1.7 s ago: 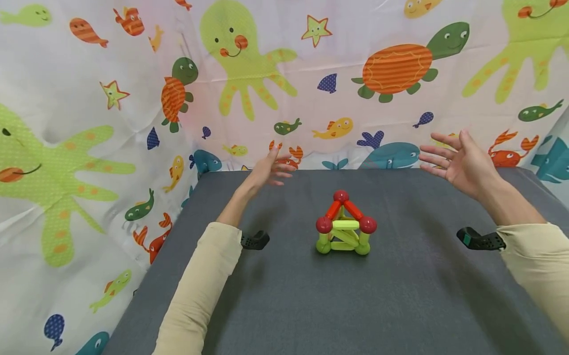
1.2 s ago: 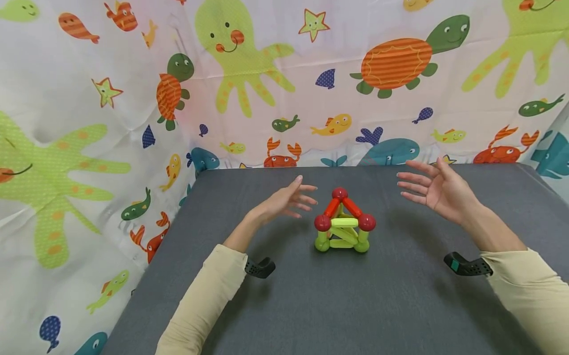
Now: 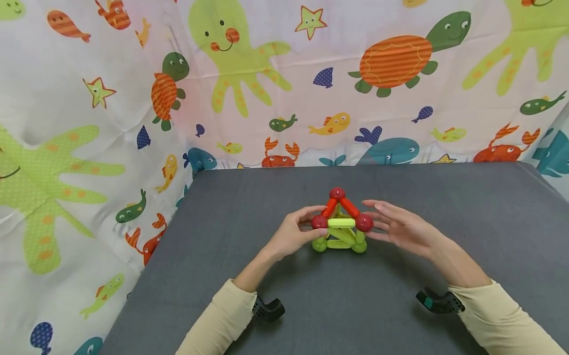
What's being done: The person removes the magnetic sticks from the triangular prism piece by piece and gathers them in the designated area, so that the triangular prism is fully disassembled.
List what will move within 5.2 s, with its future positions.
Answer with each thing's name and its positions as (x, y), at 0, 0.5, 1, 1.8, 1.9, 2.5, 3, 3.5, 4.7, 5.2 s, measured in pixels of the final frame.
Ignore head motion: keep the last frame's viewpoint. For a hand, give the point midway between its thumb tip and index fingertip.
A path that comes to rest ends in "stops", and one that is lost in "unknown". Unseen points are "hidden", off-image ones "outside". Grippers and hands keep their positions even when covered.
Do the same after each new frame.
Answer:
red magnetic ball: (365, 223) (358, 216) (357, 215) (357, 214) (357, 214) (358, 213) (358, 212) (359, 210) (390, 182) (400, 182)
right hand: (371, 205) (356, 208) (356, 212) (359, 209) (357, 211) (357, 213) (356, 211) (359, 207) (393, 180) (401, 179)

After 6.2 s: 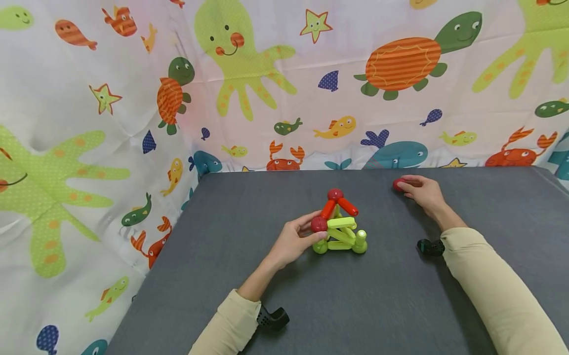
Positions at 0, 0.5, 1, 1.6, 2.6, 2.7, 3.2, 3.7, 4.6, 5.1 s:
right hand: (400, 180) (397, 178) (404, 174) (407, 174) (412, 176) (408, 179) (384, 200) (369, 217) (362, 234) (364, 227)

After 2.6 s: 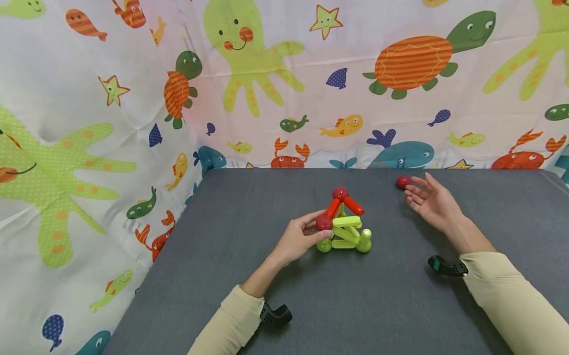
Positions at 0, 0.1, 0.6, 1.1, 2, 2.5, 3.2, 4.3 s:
short light green magnetic stick: (365, 236) (365, 236) (365, 236) (365, 236) (367, 233) (369, 228) stops
right hand: (419, 176) (415, 179) (390, 200) (375, 216) (367, 233) (370, 226) (371, 219) (366, 224)

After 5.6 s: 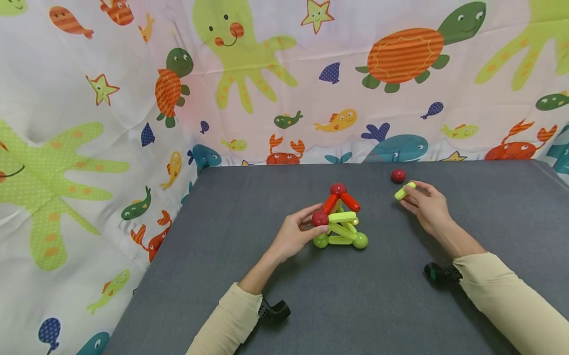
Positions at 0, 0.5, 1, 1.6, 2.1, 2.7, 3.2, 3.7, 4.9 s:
right hand: (407, 184) (414, 179) (414, 181) (414, 184) (418, 185) (408, 182) (388, 186) (364, 189) (346, 199)

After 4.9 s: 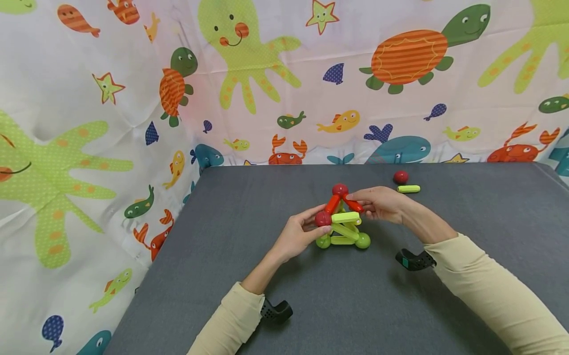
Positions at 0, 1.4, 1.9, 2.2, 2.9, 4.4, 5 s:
short red magnetic stick: (354, 205) (363, 205) (375, 197) (385, 194) (409, 194) stops
right hand: (349, 199) (356, 200) (372, 189) (385, 186) (410, 187) (415, 190) (422, 192)

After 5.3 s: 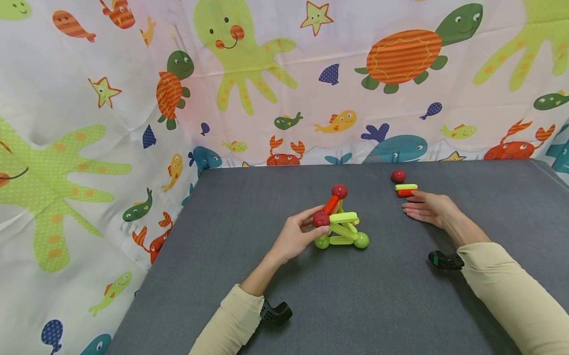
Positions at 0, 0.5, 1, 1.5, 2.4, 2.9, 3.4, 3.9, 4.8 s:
long yellow magnetic stick: hidden hidden hidden hidden (350, 219) (355, 212) (357, 202) stops
right hand: (407, 194) (403, 192) (383, 191) (364, 201) (349, 213) (354, 209) (359, 198) (353, 199) (354, 198)

